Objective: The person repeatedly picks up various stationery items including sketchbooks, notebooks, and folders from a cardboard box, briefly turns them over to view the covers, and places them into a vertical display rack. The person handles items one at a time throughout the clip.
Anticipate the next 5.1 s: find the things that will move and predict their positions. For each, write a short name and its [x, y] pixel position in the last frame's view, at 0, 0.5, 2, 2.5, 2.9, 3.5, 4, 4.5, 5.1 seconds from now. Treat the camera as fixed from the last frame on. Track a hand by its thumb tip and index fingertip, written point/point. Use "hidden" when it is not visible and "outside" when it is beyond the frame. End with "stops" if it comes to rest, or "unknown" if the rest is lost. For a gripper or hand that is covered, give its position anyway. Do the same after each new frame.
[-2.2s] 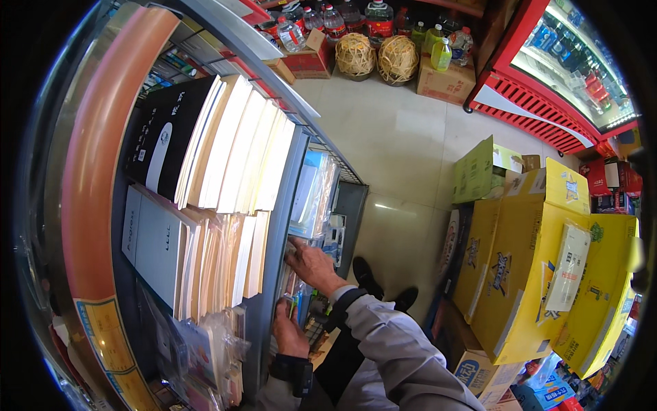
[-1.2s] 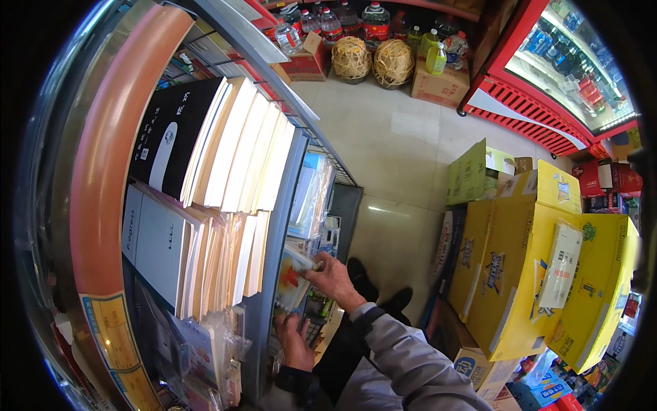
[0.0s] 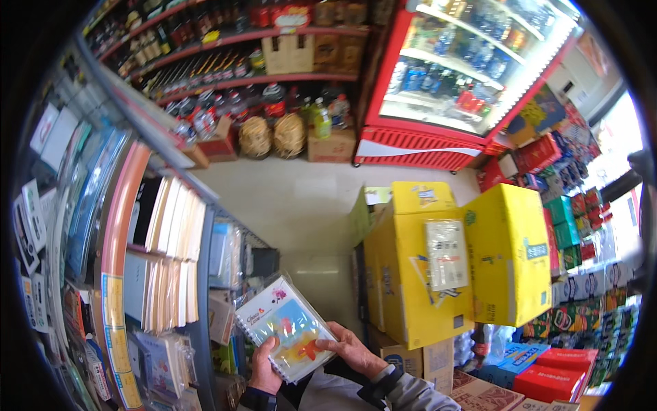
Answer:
plastic-wrapped spiral notebooks with colorful cover: [285, 330] [436, 262] [442, 258] stops
stack of white pinyin exercise books: [220, 319] [220, 319] [220, 319] [236, 322] [236, 321] [304, 331] [319, 353] [369, 323] [444, 255]
left hand: [270, 339]/[281, 329] [285, 331]/[298, 325] [246, 403]/[252, 397] outside/[246, 405] [236, 401]/[243, 395] [277, 365]/[283, 352] [297, 363]/[292, 334] [316, 345]/[317, 326] [250, 365]/[254, 357]
right hand: [319, 342]/[314, 330] [455, 291]/[450, 277] [246, 316]/[255, 309] [233, 314]/[244, 309] [242, 311]/[242, 309] [342, 332]/[341, 326] [339, 343]/[346, 315] [396, 338]/[389, 317] [456, 274]/[459, 264]

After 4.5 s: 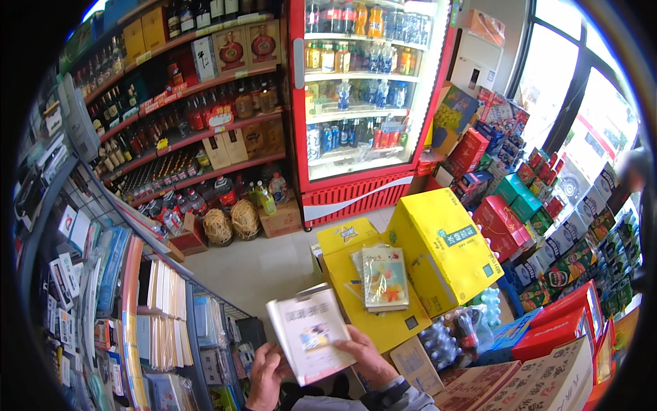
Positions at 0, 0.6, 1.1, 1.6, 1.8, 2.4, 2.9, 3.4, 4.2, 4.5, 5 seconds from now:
stack of white pinyin exercise books: [312, 335] [384, 275] [386, 277] [386, 277] [386, 277] [386, 277] [386, 277] [386, 277] [386, 277] [386, 277] hidden
plastic-wrapped pack of grid exercise books: [211, 367] [211, 367] [211, 367] [211, 367] [211, 367] [220, 365] [225, 367] [221, 363] [251, 368] [281, 339] [391, 275]
left hand: [273, 356]/[275, 345] [239, 394]/[243, 389] [241, 406]/[242, 403] [239, 409]/[240, 405] [239, 410]/[240, 407] outside outside outside [246, 388]/[249, 380] [251, 376]/[257, 369] [247, 386]/[251, 382]
right hand: [338, 342]/[332, 330] [399, 286]/[401, 277] [338, 313]/[335, 308] [300, 352]/[297, 349] [280, 366]/[278, 365] [225, 370]/[235, 370] [224, 369]/[232, 369] [219, 366]/[222, 368] [285, 368]/[278, 362] [316, 346]/[312, 336] [403, 291]/[399, 286]

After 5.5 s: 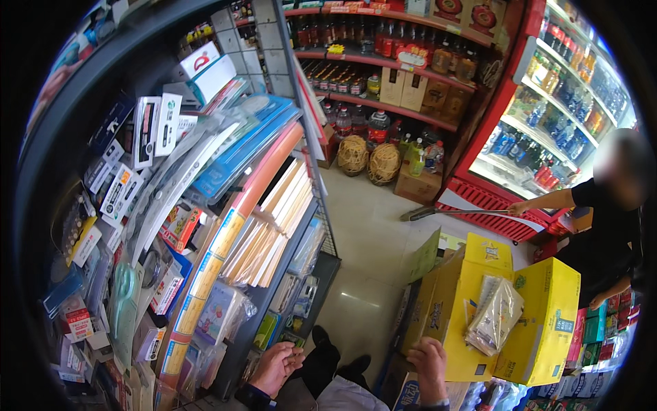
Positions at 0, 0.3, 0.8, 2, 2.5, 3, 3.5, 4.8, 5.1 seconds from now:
stack of beige exercise books with cartoon children: [283, 294] [283, 294] [283, 294] [291, 294] [298, 314] [332, 341] [362, 361] [502, 307] [499, 306]
left hand: [287, 350]/[293, 346] [276, 359]/[282, 355] [266, 366]/[272, 363] [264, 363]/[269, 360] [279, 319]/[293, 315] [321, 345]/[326, 331] [345, 355]/[355, 337] [328, 330]/[333, 322] [295, 341]/[300, 336]
right hand: [427, 343]/[424, 341] [357, 322]/[352, 323] [291, 303]/[295, 307] [292, 299]/[291, 296] [312, 327]/[310, 319] [369, 322]/[358, 316] [379, 326]/[393, 302] [505, 329]/[507, 317] [503, 323]/[502, 317]

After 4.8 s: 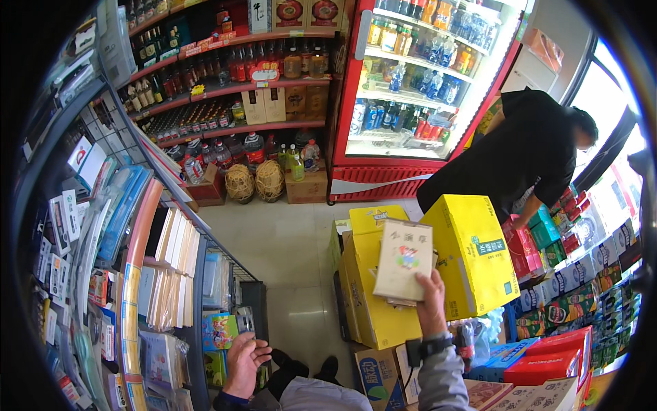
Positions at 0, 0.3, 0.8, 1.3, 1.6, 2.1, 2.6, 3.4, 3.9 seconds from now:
left hand: [251, 342]/[254, 334] [236, 364]/[237, 357] [239, 378]/[242, 375] [231, 397]/[235, 394] [228, 404]/[232, 401] stops
right hand: [420, 277]/[418, 266] [425, 273]/[423, 268] [330, 315]/[329, 311] [243, 335]/[251, 335] [233, 337]/[237, 336] [217, 341]/[224, 334] [222, 329]/[229, 321] [219, 331]/[223, 323] [222, 332]/[225, 328]

